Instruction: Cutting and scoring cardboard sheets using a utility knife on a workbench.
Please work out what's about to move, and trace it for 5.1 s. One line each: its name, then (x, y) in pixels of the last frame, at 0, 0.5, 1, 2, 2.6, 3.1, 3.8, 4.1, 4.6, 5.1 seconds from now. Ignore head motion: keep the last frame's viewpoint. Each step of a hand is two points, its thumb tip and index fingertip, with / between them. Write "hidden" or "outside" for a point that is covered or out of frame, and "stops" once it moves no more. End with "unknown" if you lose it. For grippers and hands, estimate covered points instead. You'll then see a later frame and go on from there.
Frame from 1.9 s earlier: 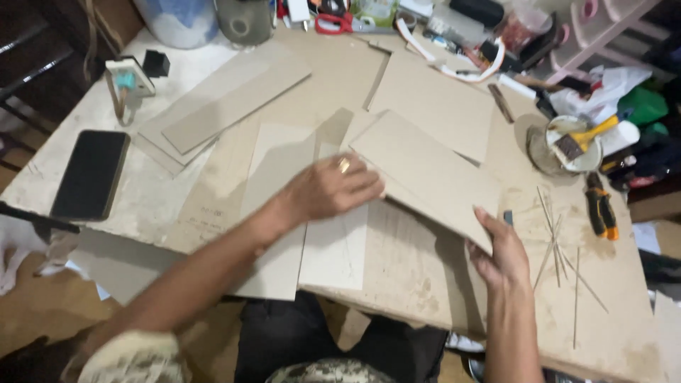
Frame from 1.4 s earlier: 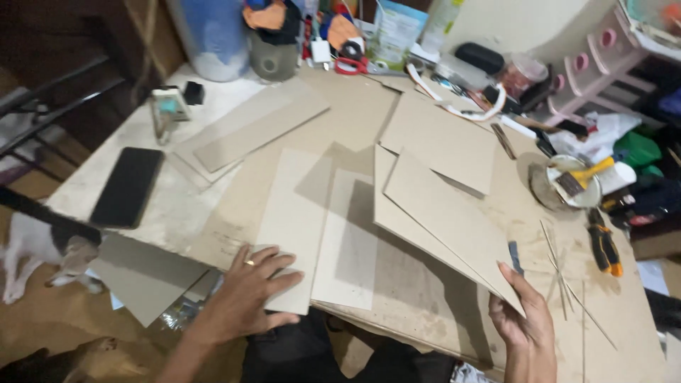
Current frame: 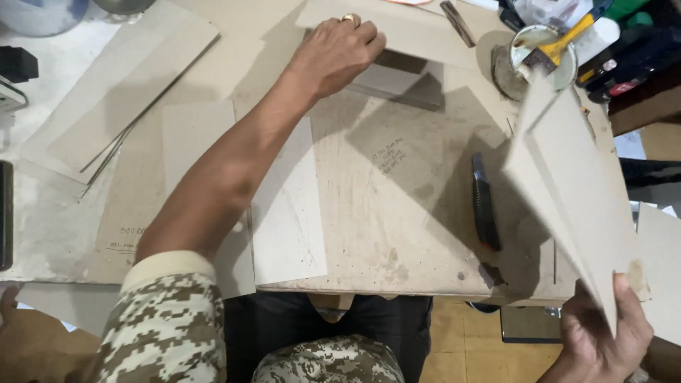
bunch of grey cardboard sheets: (569, 186) (448, 156) (546, 169) (530, 206) (544, 217) (581, 207) (474, 248) (474, 238) (532, 259) (513, 178)
single grey cardboard sheet: (388, 27) (263, 152) (440, 196) (419, 214) (450, 223) hidden hidden hidden hidden hidden
long grey cardboard strip: (197, 154) (197, 154) (202, 197) (218, 188) (209, 188) (206, 205) stops
short stained white cardboard strip: (287, 207) (287, 207) (287, 207) (287, 187) (284, 180) stops
left hand: (357, 42)/(369, 42) (402, 242)/(414, 251) (246, 244)/(209, 178) (299, 267)/(281, 209) (278, 277)/(269, 222) (338, 222)/(324, 143) (409, 227)/(413, 181) (413, 223)/(413, 201) (497, 232)/(515, 240) (440, 205)/(437, 180)
right hand: (622, 276)/(617, 257) (505, 224)/(490, 207) (579, 276)/(567, 272) (568, 298)/(561, 260) (578, 316)/(608, 276) (587, 341)/(588, 327) (506, 288)/(534, 270) (503, 274)/(499, 274) (545, 289)/(565, 276) (503, 237)/(512, 230)

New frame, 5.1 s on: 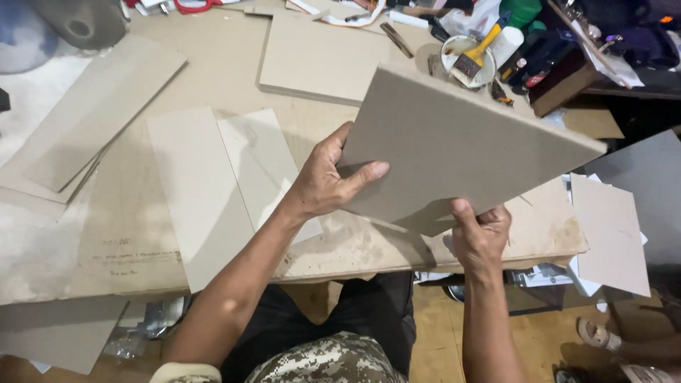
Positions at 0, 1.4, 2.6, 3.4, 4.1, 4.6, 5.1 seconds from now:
bunch of grey cardboard sheets: (452, 149) (450, 163) (490, 165) (444, 194) (419, 214) (473, 158) (433, 160)
left hand: (393, 168)/(388, 148) (387, 172)/(380, 151) (358, 154)/(335, 147) (380, 172)/(364, 133) (336, 191)/(338, 176) (361, 203)/(358, 189) (359, 212)/(329, 191)
right hand: (458, 207)/(465, 201) (449, 199)/(456, 213) (565, 202)/(578, 188) (479, 232)/(483, 232) (478, 226)/(475, 201) unknown

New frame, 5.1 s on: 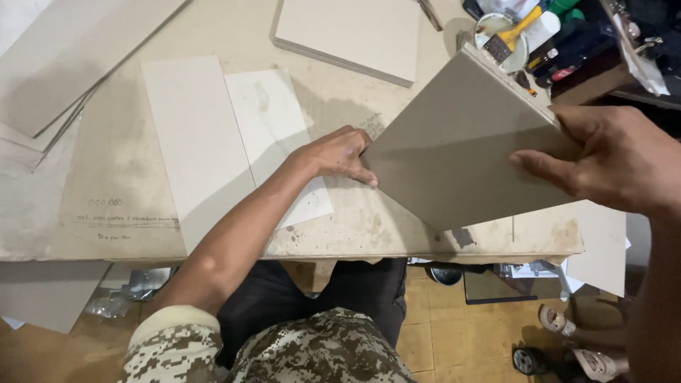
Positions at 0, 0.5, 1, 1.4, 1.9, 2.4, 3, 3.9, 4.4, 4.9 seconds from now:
bunch of grey cardboard sheets: (468, 144) (462, 144) (458, 148) (481, 167) (447, 197) (451, 202) (447, 196) (425, 204) (260, 188) (212, 171)
left hand: (375, 189)/(348, 164) (373, 185)/(366, 174) (373, 186)/(372, 174) (358, 143)/(377, 126) (359, 179)/(369, 146) (363, 177)/(375, 151) (362, 184)/(371, 151) (344, 204)/(333, 156) (177, 202)/(153, 161) (126, 182)/(107, 156)
right hand: (516, 163)/(554, 167) (515, 171)/(527, 149) (518, 170)/(534, 158) (549, 187)/(548, 170) (501, 220)/(500, 185) (507, 225)/(502, 202) (504, 223)/(500, 192) (481, 222)/(476, 200) (320, 194)/(337, 173) (303, 171)/(311, 146)

